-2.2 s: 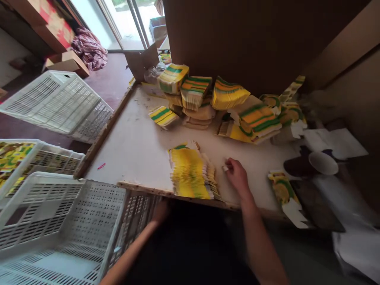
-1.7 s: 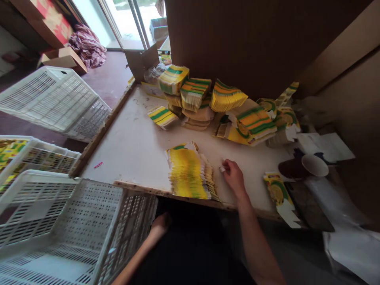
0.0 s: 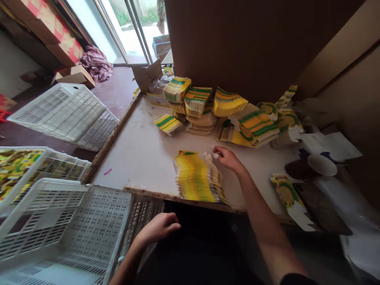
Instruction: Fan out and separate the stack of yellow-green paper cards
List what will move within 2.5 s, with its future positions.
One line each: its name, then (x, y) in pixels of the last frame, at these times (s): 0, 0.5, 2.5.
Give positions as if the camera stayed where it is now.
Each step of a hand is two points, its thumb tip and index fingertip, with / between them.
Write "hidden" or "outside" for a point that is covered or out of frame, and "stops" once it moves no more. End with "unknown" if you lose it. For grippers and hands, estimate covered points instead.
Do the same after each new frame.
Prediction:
small white paper scraps: (216, 155) (254, 194) hidden
left hand: (179, 226)/(177, 230) (188, 233)/(187, 234) (209, 240)/(200, 238)
right hand: (216, 156)/(210, 151) (248, 191)/(243, 194) unknown

